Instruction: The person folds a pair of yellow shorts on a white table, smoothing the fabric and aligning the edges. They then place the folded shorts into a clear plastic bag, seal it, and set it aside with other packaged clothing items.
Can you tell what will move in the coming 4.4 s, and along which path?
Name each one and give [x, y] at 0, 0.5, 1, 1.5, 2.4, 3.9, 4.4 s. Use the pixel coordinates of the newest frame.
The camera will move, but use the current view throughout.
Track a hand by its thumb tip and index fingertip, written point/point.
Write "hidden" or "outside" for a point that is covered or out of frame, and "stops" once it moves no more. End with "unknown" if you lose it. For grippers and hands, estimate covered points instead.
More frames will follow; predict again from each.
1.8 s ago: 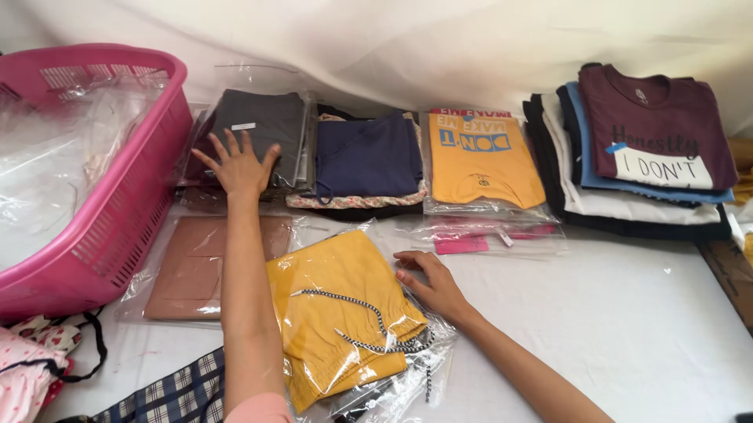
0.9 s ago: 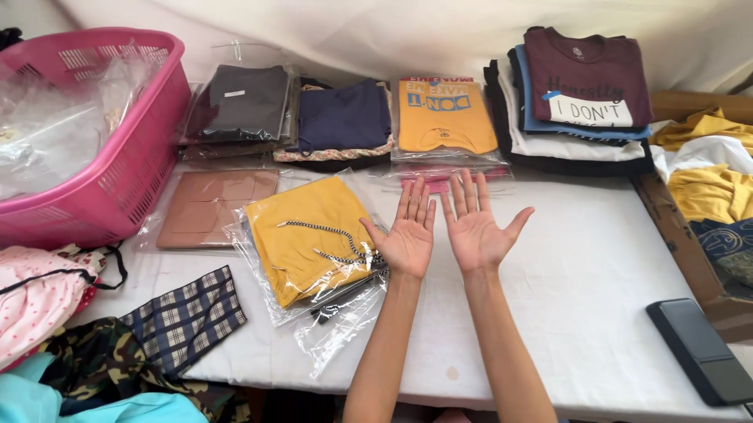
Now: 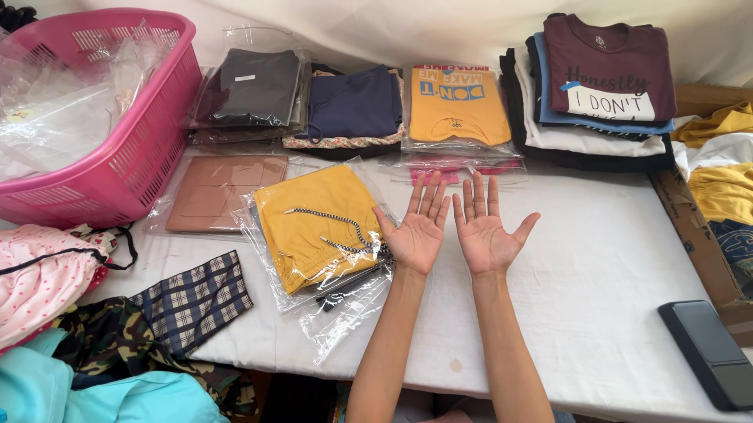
yellow shorts in clear plastic bag: [320, 227] [320, 227] [320, 227] [319, 227] [319, 236] [368, 235] [363, 233]
left hand: [369, 204]/[424, 174] [368, 206]/[418, 174] [371, 203]/[422, 172] [352, 227]/[350, 201] [370, 282]/[362, 251] [406, 279]/[414, 252] [431, 297]/[417, 252]
right hand: [544, 212]/[491, 175] [545, 214]/[494, 177] [542, 214]/[491, 177] [402, 221]/[404, 209] [378, 223]/[386, 221] [422, 219]/[447, 236] [413, 225]/[419, 216]

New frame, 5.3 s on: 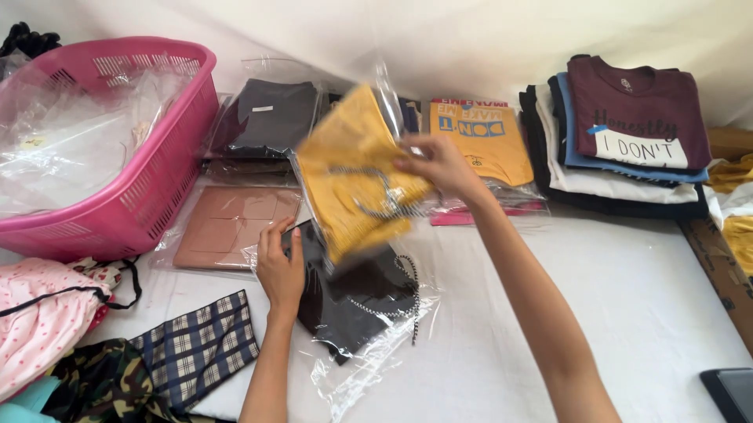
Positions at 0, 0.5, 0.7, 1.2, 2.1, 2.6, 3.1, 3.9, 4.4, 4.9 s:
yellow shorts in clear plastic bag: [356, 174] [276, 115] [267, 102] [252, 100] [270, 123] stops
black shorts in clear plastic bag: [359, 294] [340, 267] [340, 267] [340, 267] [352, 273] [341, 273] [345, 272] [355, 258] stops
left hand: [294, 229]/[291, 218] [305, 236]/[281, 225] [323, 238]/[304, 226] [333, 242]/[320, 226] [326, 239]/[315, 222] [346, 360]/[307, 319] [346, 374]/[285, 326] [340, 364]/[298, 322] [330, 358]/[332, 351] [352, 386]/[343, 334]
right hand: [397, 162]/[395, 146] [319, 122]/[326, 116] [309, 108]/[317, 104] [304, 124]/[323, 110] [407, 244]/[412, 234] [419, 271]/[421, 248] [443, 277]/[426, 235] [440, 272]/[430, 222] [442, 279]/[433, 253] [451, 272]/[443, 257]

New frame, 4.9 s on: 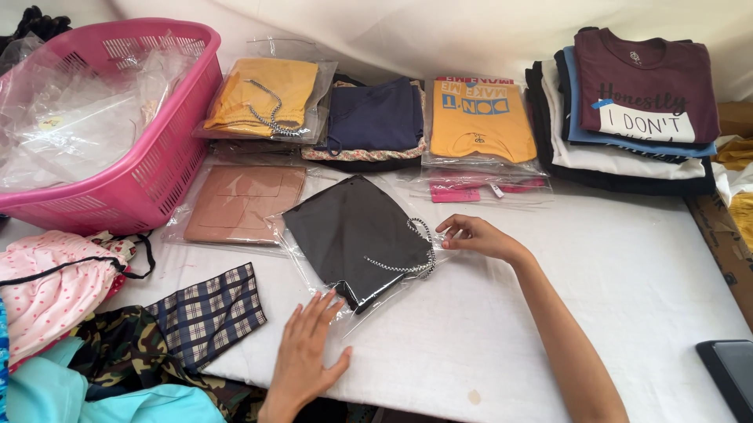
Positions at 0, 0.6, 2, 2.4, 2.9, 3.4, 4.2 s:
black shorts in clear plastic bag: [356, 241] [360, 245] [370, 240] [362, 207] [299, 12] [276, 65] [287, 66]
left hand: [348, 347]/[339, 299] [372, 359]/[358, 302] [386, 298]/[395, 256] [326, 233]/[352, 207] [276, 79]/[297, 61] [249, 121]/[261, 96] [303, 126]/[277, 94]
right hand: [445, 246]/[438, 232] [451, 257]/[451, 241] [428, 240]/[422, 231] [461, 216]/[442, 222] [452, 235]/[443, 238] [450, 239]/[444, 241] [449, 247]/[445, 246]

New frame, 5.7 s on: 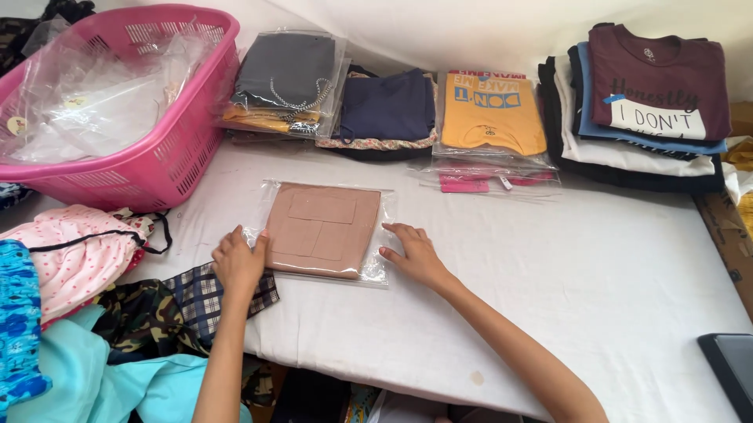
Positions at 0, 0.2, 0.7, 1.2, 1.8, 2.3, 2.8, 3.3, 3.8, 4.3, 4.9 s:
tan shorts in clear plastic bag: [321, 230] [317, 232] [321, 226] [319, 109] [271, 67] [281, 63] [276, 69] [269, 82] stops
left hand: [267, 233]/[234, 224] [251, 225]/[224, 225] [268, 209]/[262, 218] [257, 95]/[257, 93] [258, 104]/[240, 102] [253, 94]/[220, 67] [304, 92]/[284, 78] [422, 170]/[404, 132] [454, 317]/[461, 285] [492, 292]/[490, 254] [494, 299]/[491, 262]
right hand: [380, 251]/[383, 228] [380, 235]/[385, 218] [386, 227]/[396, 212] [420, 210]/[415, 204] [418, 204]/[412, 201] [421, 205]/[415, 200] [423, 204]/[416, 199] [447, 191]/[430, 190] [489, 239]/[492, 218] [606, 231]/[601, 209] outside

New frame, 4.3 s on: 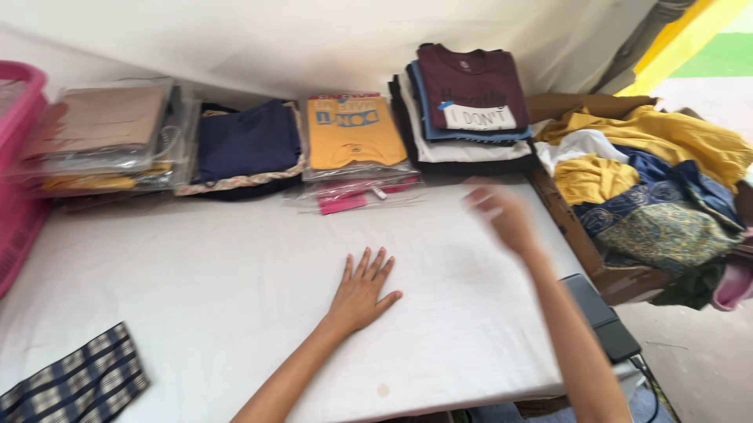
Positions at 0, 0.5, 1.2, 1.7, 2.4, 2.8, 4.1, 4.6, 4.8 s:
yellow drawstring shorts: [594, 180] [594, 180] [594, 166] [594, 147] [593, 113] [401, 193] [416, 198] [410, 165] [423, 212]
yellow drawstring shorts: hidden hidden hidden hidden hidden [408, 262] [421, 272] [416, 275] [410, 283]
green patterned garment: [665, 235] [710, 228] [690, 236] [689, 231] [686, 218] stops
blue garment: [665, 176] [665, 176] [665, 176] [641, 175] [609, 174] [628, 171] stops
left hand: [399, 285]/[391, 250] [404, 291]/[394, 258] [403, 291]/[391, 258] [405, 292]/[394, 261] [408, 290]/[397, 259] [395, 274]/[346, 229] [392, 280]/[392, 241] [390, 262]/[343, 203] [331, 192]/[329, 193]
right hand: [476, 206]/[469, 189] [633, 246]/[653, 216] [620, 155]/[626, 169] unknown

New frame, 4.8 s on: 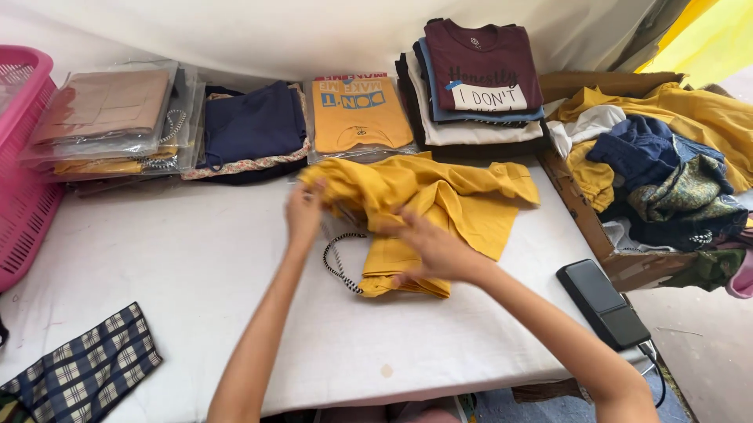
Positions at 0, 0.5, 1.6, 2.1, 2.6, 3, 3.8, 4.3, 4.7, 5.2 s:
yellow drawstring shorts: [418, 200] [318, 176] [265, 161] [312, 226] [318, 231] [321, 233] [270, 179] [347, 230] [345, 228] [327, 225]
yellow drawstring shorts: [402, 270] [616, 115] [649, 147] stops
left hand: [324, 180]/[324, 182] [173, 128]/[184, 126] outside [232, 169]/[210, 171] [257, 221]/[222, 206] [254, 254]/[222, 227] [80, 129]/[85, 127] [252, 208]/[247, 201] [265, 258]/[254, 250] [229, 260]/[189, 222]
right hand: [392, 265]/[396, 210] [620, 123]/[629, 110] [566, 87]/[559, 81] [393, 382]/[365, 404] outside [378, 386]/[354, 389] [458, 167]/[451, 168] [457, 191]/[462, 183] [464, 190]/[455, 181] [435, 202]/[430, 177]

